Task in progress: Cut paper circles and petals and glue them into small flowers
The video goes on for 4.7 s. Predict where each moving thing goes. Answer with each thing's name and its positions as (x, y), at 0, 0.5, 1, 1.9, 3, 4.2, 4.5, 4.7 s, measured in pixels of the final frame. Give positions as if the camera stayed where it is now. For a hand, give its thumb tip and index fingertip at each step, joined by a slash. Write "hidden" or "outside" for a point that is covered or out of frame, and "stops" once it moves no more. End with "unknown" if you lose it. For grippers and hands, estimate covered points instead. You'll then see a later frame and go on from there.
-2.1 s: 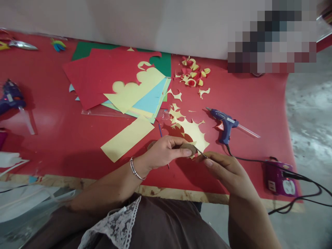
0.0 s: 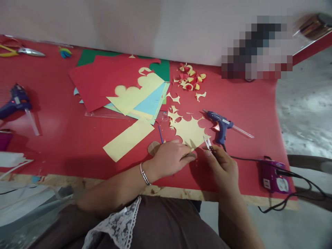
small thread snips: (210, 145) (205, 147) (204, 147) (193, 146) (206, 132) (197, 122) (193, 120) (190, 121)
small cardboard disc: (192, 155) (180, 141) stops
large cardboard disc: (154, 148) (154, 148) (155, 149) (185, 150) (195, 137) (184, 128) (178, 124) (177, 122)
red paper sheet with scalloped edge: (120, 74) (120, 74) (120, 74) (118, 73) (152, 94) (149, 94) (149, 94) (145, 104)
left hand: (197, 159)/(187, 162) (185, 139)/(170, 151) (155, 143)/(154, 140) (134, 100)/(137, 93) (166, 131)/(179, 118) unknown
right hand: (205, 151)/(204, 152) (200, 151)/(200, 151) (198, 151)/(200, 150) (186, 151)/(188, 151) (196, 138)/(195, 141) (188, 129)/(192, 130) (182, 125)/(187, 128) (179, 125)/(183, 130)

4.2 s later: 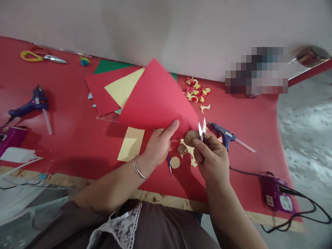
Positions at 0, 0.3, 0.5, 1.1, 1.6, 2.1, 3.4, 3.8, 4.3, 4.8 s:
small thread snips: (203, 133) (199, 131) (195, 132) (188, 138) (193, 137) (191, 139) (193, 141) (178, 142) (181, 142) (185, 140)
large cardboard disc: (192, 138) (186, 134) (185, 132) (178, 137) (182, 134) (181, 135) (171, 124) (165, 119) (171, 127) (175, 131)
red paper sheet with scalloped edge: (163, 106) (162, 105) (158, 114) (164, 114) (158, 117) (158, 118) (138, 120) (128, 128) (138, 133) (144, 138)
right hand: (194, 139)/(197, 140) (188, 135)/(192, 138) (185, 135)/(188, 140) (179, 144)/(181, 132) (180, 141)/(187, 131) (180, 141)/(186, 131) (200, 140)/(184, 142) (180, 143)/(173, 150) (185, 139)/(175, 149) (188, 138)/(178, 148)

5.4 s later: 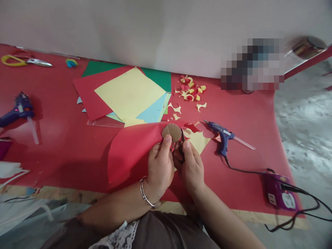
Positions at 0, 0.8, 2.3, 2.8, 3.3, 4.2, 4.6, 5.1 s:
small thread snips: (182, 142) (182, 141) (183, 138) (181, 139) (180, 140) (191, 146) (187, 144) (185, 145)
large cardboard disc: (172, 133) (171, 133) (171, 133) (170, 134) (168, 137) (161, 129) (167, 135) (172, 142)
red paper sheet with scalloped edge: (134, 146) (135, 129) (145, 122) (147, 120) (154, 120) (143, 109) (150, 108) (161, 111)
left hand: (173, 132)/(175, 147) (170, 133)/(161, 153) (171, 131)/(159, 146) (172, 132)/(154, 144) (173, 136)/(156, 143) (163, 128)/(146, 131) (167, 134)/(150, 137) (175, 143)/(158, 138)
right hand: (185, 139)/(179, 153) (185, 139)/(185, 155) (185, 137)/(181, 150) unknown

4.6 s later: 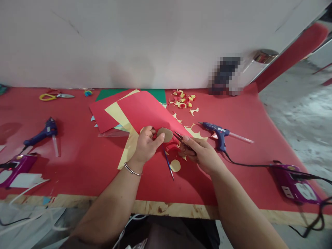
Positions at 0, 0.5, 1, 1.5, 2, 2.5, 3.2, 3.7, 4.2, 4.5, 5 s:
large cardboard disc: (164, 135) (169, 140) (170, 141) (170, 143) (170, 144) (171, 144) (167, 137) (169, 139) (170, 141) (169, 141) (167, 143)
red paper sheet with scalloped edge: (148, 113) (157, 115) (161, 113) (166, 114) (165, 115) (160, 116) (167, 105) (178, 106) (194, 113) (195, 114) (196, 120)
left hand: (165, 134)/(151, 138) (172, 139)/(158, 138) (174, 141)/(158, 140) (173, 142)/(159, 140) (173, 143)/(159, 140) (175, 144)/(161, 140) (173, 136)/(171, 137) (175, 141)/(168, 145) (177, 144)/(169, 148) (176, 144)/(169, 149) (173, 147)/(165, 151)
right hand: (182, 134)/(183, 150) (181, 136)/(184, 151) (180, 136)/(183, 152) (179, 138)/(184, 154) (179, 138)/(184, 153) (173, 144)/(179, 146) (183, 136)/(179, 148) (182, 137)/(182, 151) (181, 139)/(184, 152) (180, 138)/(186, 153) (178, 141)/(186, 154)

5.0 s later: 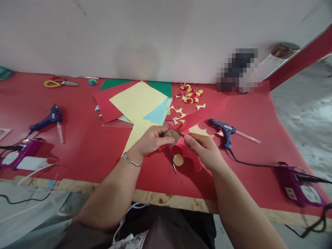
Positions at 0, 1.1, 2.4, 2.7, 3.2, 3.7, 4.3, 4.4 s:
small thread snips: (183, 136) (181, 138) (191, 133) (197, 132) (186, 132) stops
large cardboard disc: (172, 136) (173, 140) (175, 138) (178, 136) (171, 129) (175, 133) stops
red paper sheet with scalloped edge: (205, 114) (194, 115) (177, 119) (178, 117) (179, 114) (180, 117) (177, 115) (177, 115)
left hand: (178, 140)/(169, 144) (178, 145)/(175, 146) (182, 143)/(177, 138) (185, 137)/(182, 137) (177, 128)/(176, 131) (184, 133)/(179, 134) stops
right hand: (184, 134)/(191, 149) (182, 137)/(191, 151) (183, 137)/(185, 142) (184, 135)/(187, 141) (188, 130)/(187, 145) (188, 131)/(189, 146) (188, 131)/(191, 147) (188, 131)/(191, 148)

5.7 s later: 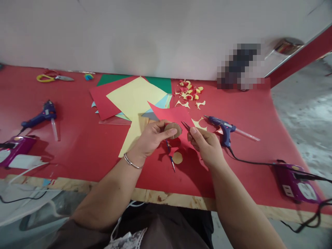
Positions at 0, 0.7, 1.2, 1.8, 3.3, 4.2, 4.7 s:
small thread snips: (188, 129) (188, 130) (188, 129) (188, 129) (195, 127) (193, 128) (187, 129)
left hand: (181, 130)/(171, 135) (182, 127)/(180, 128) (183, 128)/(180, 130) (180, 129)/(178, 128) (188, 134)/(179, 139) (183, 130)/(180, 128) (183, 132)/(182, 129)

